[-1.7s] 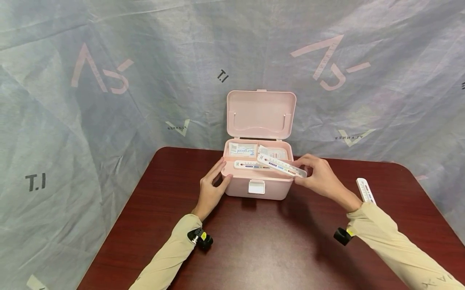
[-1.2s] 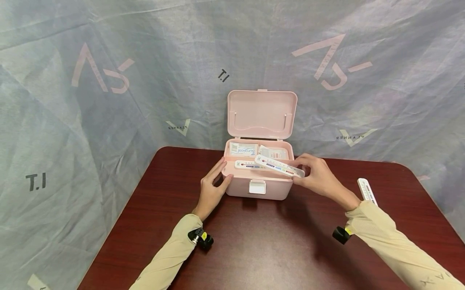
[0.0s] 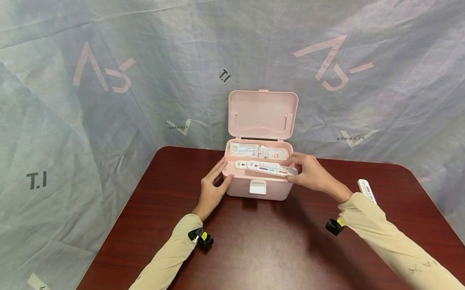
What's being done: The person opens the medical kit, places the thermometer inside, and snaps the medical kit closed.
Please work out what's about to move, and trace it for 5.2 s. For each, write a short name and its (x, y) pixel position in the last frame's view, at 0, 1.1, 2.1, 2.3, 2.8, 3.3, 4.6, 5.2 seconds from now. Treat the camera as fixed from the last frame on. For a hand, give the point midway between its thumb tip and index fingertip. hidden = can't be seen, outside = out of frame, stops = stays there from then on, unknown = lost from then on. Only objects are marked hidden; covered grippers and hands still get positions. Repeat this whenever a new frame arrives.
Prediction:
thermometer in white plastic case: (272, 168) (262, 170) (257, 171) stops
right hand: (286, 171) (275, 171) (271, 173) (271, 174) (272, 174) (272, 175) (273, 172) (281, 170)

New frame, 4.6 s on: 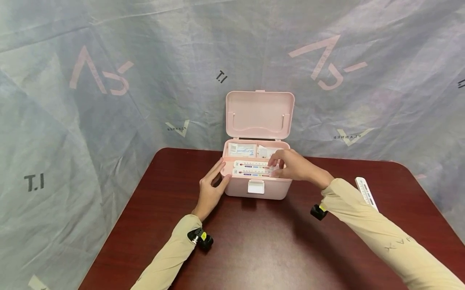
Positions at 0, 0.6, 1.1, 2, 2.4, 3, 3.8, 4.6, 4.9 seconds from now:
right hand: (271, 171) (279, 169) (287, 168) (297, 168) (301, 169) (306, 169) (313, 170) (322, 173) (326, 174)

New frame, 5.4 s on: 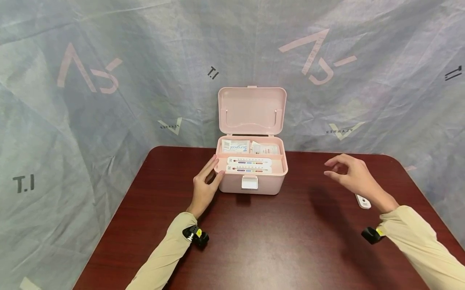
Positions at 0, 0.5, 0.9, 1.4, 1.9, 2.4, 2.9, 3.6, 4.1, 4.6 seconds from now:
thermometer in white plastic case: (363, 200) (363, 200) (363, 200) (363, 200) (363, 200) (363, 200) (363, 200) (363, 200) (363, 200) (357, 192)
right hand: (326, 170) (332, 172) (338, 174) (348, 177) (354, 181) (360, 183) (364, 187) (368, 194) (367, 199) (365, 202)

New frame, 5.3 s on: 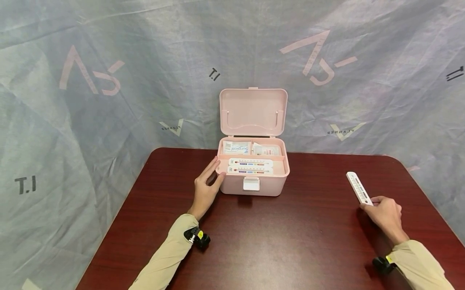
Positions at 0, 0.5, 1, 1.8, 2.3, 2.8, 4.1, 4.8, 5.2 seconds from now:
thermometer in white plastic case: (360, 190) (358, 189) (356, 188) (347, 184) (342, 182) (337, 181) (330, 176) (327, 175) (326, 174)
right hand: (368, 205) (367, 203) (366, 201) (358, 198) (355, 195) (351, 194) (346, 188) stops

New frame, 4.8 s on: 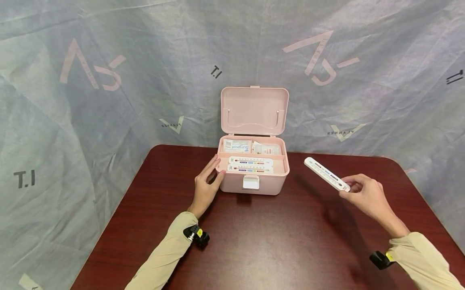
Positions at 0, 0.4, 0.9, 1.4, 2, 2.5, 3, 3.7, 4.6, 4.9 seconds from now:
thermometer in white plastic case: (327, 175) (326, 174) (324, 172) (322, 170) (317, 170) (312, 169) (305, 168) (297, 166) (288, 164) (284, 163)
right hand: (342, 188) (342, 187) (341, 185) (339, 183) (336, 182) (331, 180) (324, 177) (317, 174) (307, 171) (302, 170)

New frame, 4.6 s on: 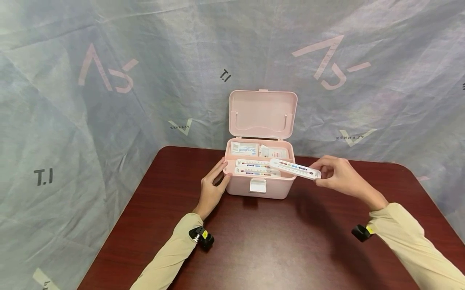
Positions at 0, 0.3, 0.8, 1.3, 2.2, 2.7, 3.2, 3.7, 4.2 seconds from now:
thermometer in white plastic case: (295, 168) (291, 167) (283, 167) (277, 166) (268, 165) (262, 165) stops
right hand: (314, 176) (310, 174) (303, 172) (296, 169) (286, 167) (280, 167) stops

